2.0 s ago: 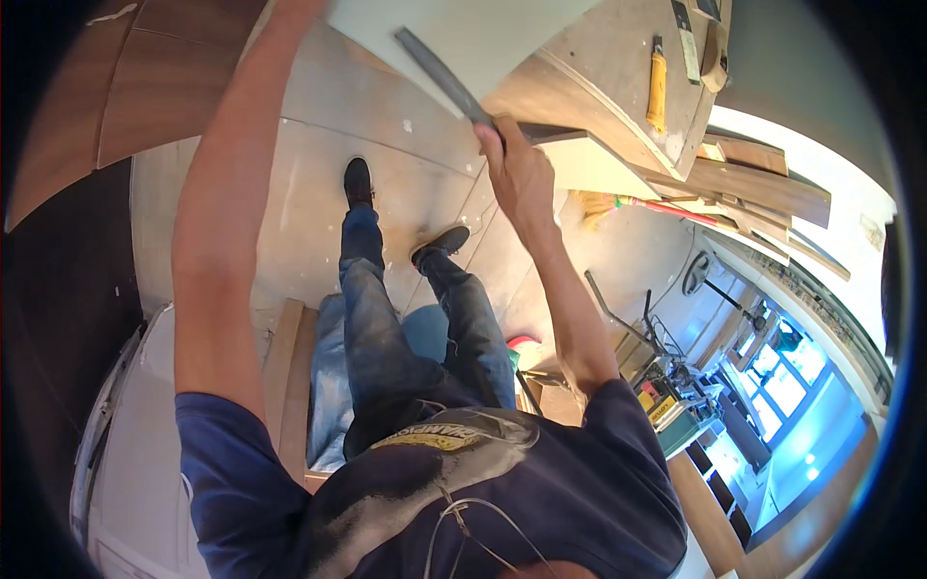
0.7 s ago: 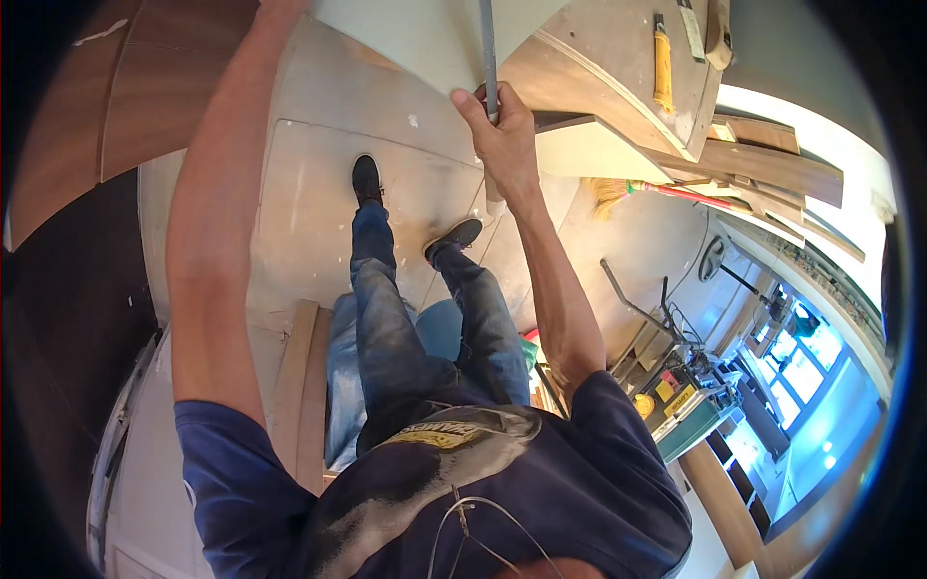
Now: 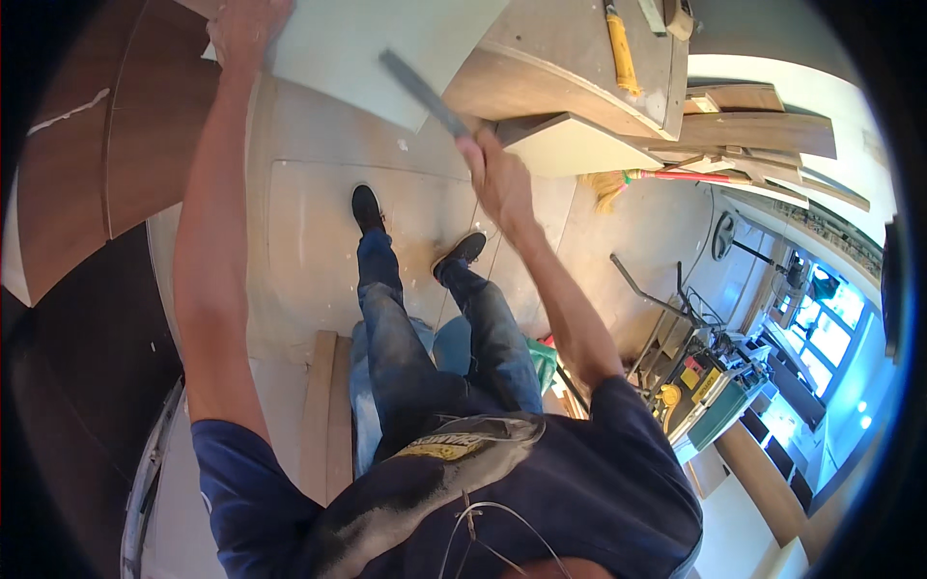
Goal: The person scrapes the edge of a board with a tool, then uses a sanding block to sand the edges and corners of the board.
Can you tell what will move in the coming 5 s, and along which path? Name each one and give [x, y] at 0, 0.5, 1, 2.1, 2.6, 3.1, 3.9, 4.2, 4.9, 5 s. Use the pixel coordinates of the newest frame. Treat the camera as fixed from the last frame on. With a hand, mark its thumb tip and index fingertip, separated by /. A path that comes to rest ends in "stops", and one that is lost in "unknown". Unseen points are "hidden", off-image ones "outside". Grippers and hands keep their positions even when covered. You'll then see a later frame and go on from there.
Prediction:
pale rectangular board: [388, 26] outside outside [385, 11] [403, 26] [408, 38] [407, 32] [414, 34] [407, 46] [404, 37]
metal file with white handle: [461, 133] [453, 83] [514, 121] [455, 182] [477, 161] [470, 101] [477, 103] [469, 66] [462, 114] [463, 163]
left hand: outside outside [253, 30]/[260, 33] outside stops
right hand: [462, 126]/[477, 139] [423, 85]/[439, 102] [499, 110]/[486, 127] [452, 185]/[461, 195] [470, 151]/[486, 162] [471, 122]/[490, 134] [480, 122]/[495, 131] [473, 93]/[488, 103] [454, 138]/[474, 143] [461, 168]/[478, 172]

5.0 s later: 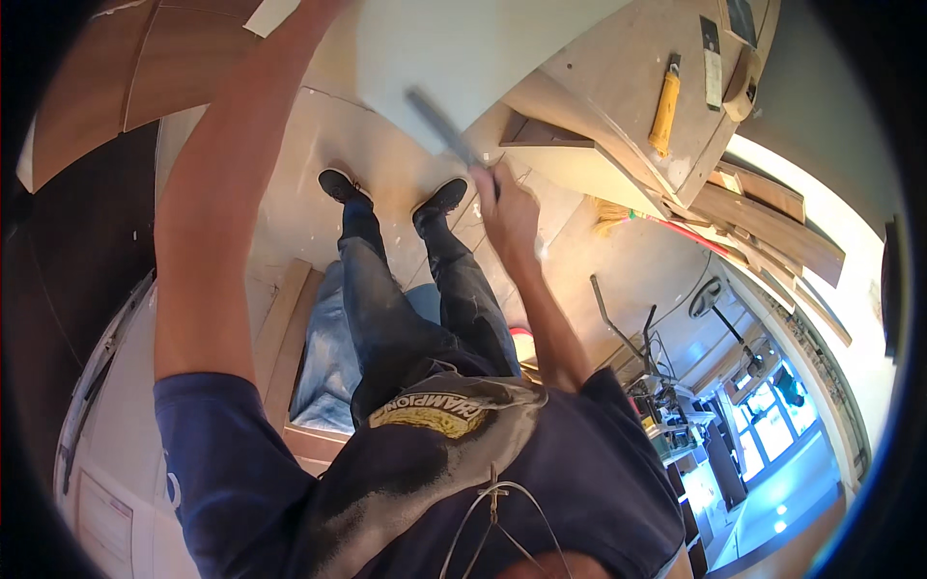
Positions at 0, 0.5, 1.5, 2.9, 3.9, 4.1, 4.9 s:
pale rectangular board: [463, 26] [479, 28] outside [563, 14] [553, 14] [555, 19] [561, 6]
metal file with white handle: [475, 164] [493, 134] [483, 144] [469, 201] [541, 218] [538, 227] [467, 178]
left hand: outside outside outside [523, 25]/[532, 26] [620, 85]/[633, 94] stops
right hand: [471, 169]/[486, 175] [470, 139]/[485, 148] [459, 124]/[455, 135] [450, 185]/[442, 174] [543, 188]/[522, 195] [544, 195]/[525, 202] [448, 156]/[434, 166]

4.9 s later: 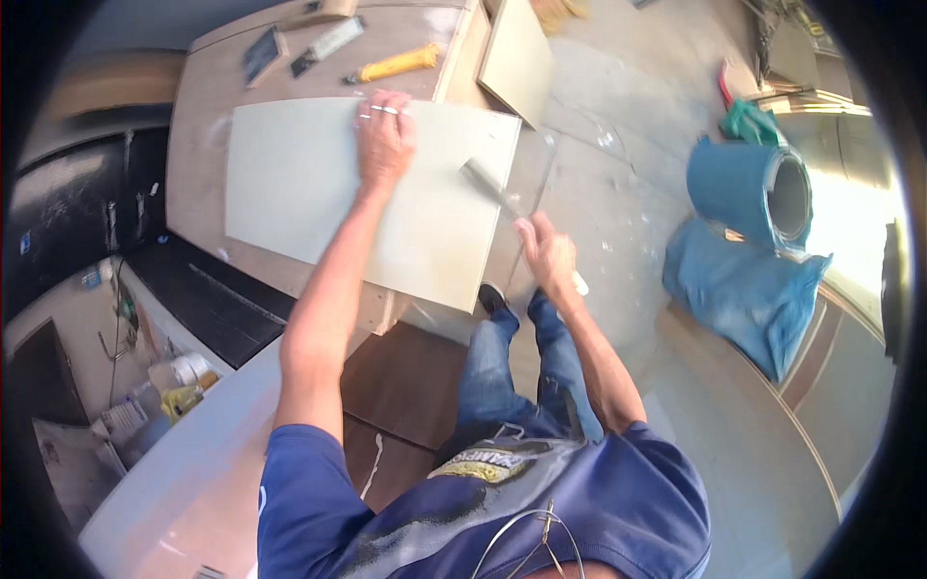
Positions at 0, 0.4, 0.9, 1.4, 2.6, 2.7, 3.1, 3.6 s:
pale rectangular board: [362, 188] [340, 186] [337, 180] [347, 192] [381, 184] [382, 185] [375, 188] [373, 183]
metal file with white handle: [521, 220] [418, 52] hidden hidden [378, 45] stops
dark sanding block: [264, 55] [264, 55] [262, 58] hidden [481, 297] [492, 243] [512, 96] [519, 100]
left hand: [405, 112]/[406, 98] [413, 115]/[408, 102] [436, 113]/[428, 98] [418, 113]/[415, 97] [466, 108]/[466, 103] [466, 110]/[468, 105] [452, 105]/[454, 102] [456, 101]/[452, 97]
right hand: [517, 225]/[531, 231] [411, 57]/[400, 47] [279, 64]/[252, 47] [284, 57]/outside [444, 307]/[496, 273] [453, 255]/[505, 219] [482, 97]/[534, 83] [499, 104]/[536, 89]

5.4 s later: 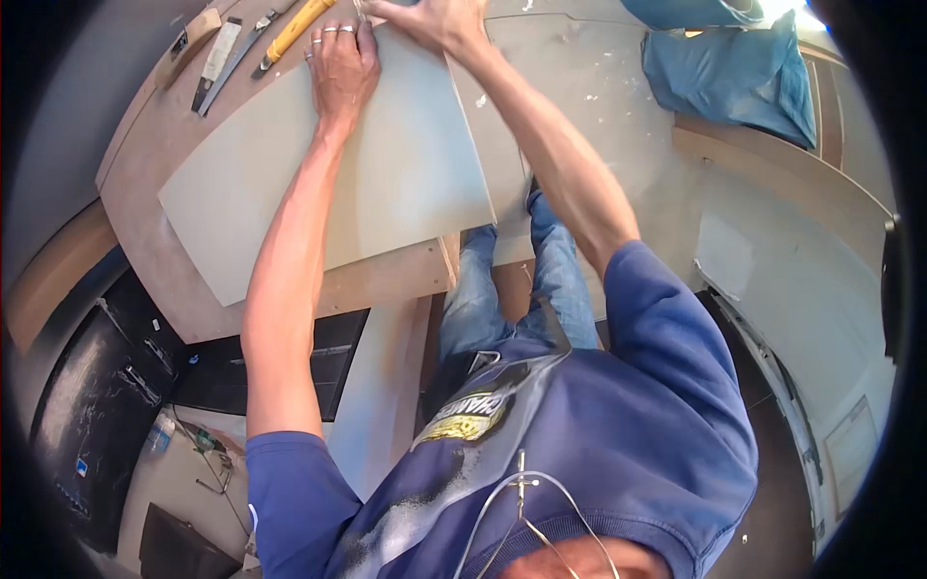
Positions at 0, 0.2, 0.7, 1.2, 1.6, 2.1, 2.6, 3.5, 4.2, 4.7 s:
pale rectangular board: [330, 166] [320, 170] [314, 178] [325, 170] [317, 171] [318, 162] [316, 156] [296, 185] [314, 163] [326, 169]
dark sanding block: [384, 6] [444, 83] [464, 192] [457, 114] [465, 181] [464, 152] [447, 124] [193, 93] [216, 86] [216, 86]
left hand: [354, 36]/[345, 36] [357, 30]/[350, 31] [357, 30]/[348, 30] [359, 28]/[351, 27] [353, 37]/[346, 39] [346, 43]/[341, 47] [344, 44]/[342, 45] [372, 42]/[366, 37] [346, 45]/[352, 30] [340, 38]/[348, 28]
right hand: [377, 63]/[409, 0] [401, 98]/[433, 37] [435, 207]/[456, 144] [423, 142]/[460, 77] [430, 202]/[460, 134] [429, 168]/[463, 101] [421, 133]/[453, 78] [211, 119]/[183, 77] [418, 29]/outside [453, 60]/[464, 35]

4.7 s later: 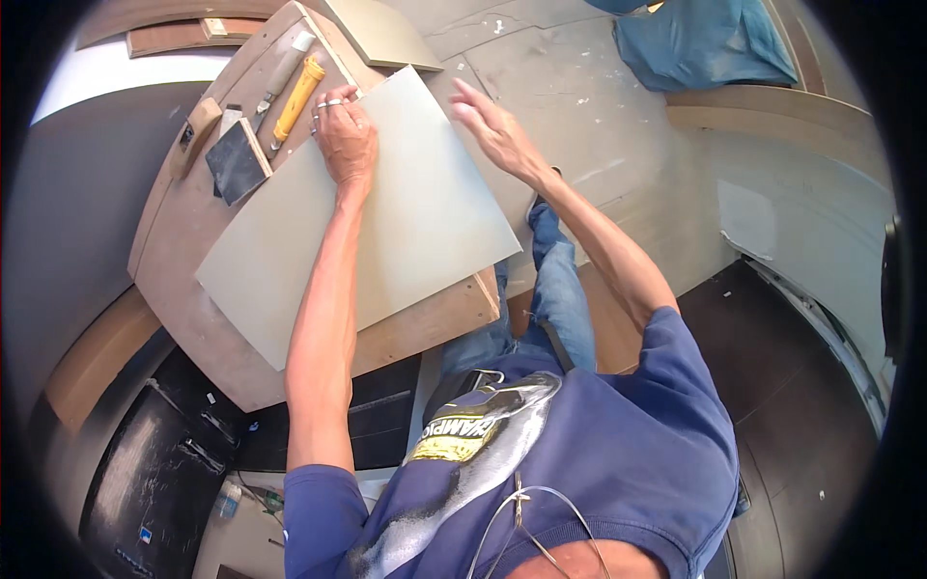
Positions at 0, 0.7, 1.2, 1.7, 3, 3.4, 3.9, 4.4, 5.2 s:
pale rectangular board: [359, 224] [363, 226] [350, 239] [344, 254] [349, 227] [347, 230] [348, 235] stops
dark sanding block: [237, 161] [237, 161] [237, 161] [233, 174] [437, 111] [491, 90] [423, 60] [267, 132] [267, 132]
left hand: [346, 101]/[351, 90] [344, 101]/[349, 90] [380, 104]/[376, 101] [411, 129]/[396, 112] [392, 140]/[391, 136] stops
right hand: [454, 104]/[458, 76] [400, 73]/[400, 62] [422, 77]/[419, 74] [241, 181]/[207, 160] [435, 99]/[415, 104] [481, 87]/[452, 94] [426, 73]/[384, 57] [390, 94]/[369, 88] [452, 108]/[453, 113]

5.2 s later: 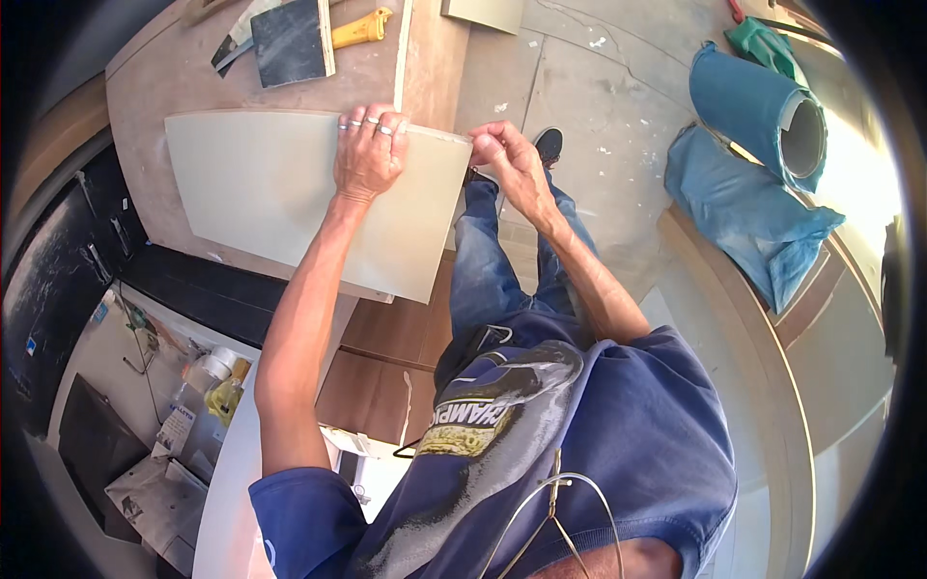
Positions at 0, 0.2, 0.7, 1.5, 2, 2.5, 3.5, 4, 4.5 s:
dark sanding block: [293, 42] [293, 42] [293, 42] [318, 32] [482, 113] [512, 72] [285, 58] [294, 60] [294, 60]
left hand: [401, 127]/[400, 121] [402, 126]/[401, 121] [405, 124]/[402, 120] [407, 117]/[404, 110] [416, 111]/[411, 104] [415, 107]/[410, 100] [409, 110]/[408, 101] [408, 107]/[407, 100] [410, 103]/[405, 97]
right hand: [474, 142]/[473, 140] [470, 144]/[470, 143] [477, 145]/[474, 146] [319, 65]/outside [445, 144]/[503, 103] [489, 87]/[509, 49] [262, 94]/[259, 42] [487, 138]/[519, 111] [453, 118]/[460, 108]

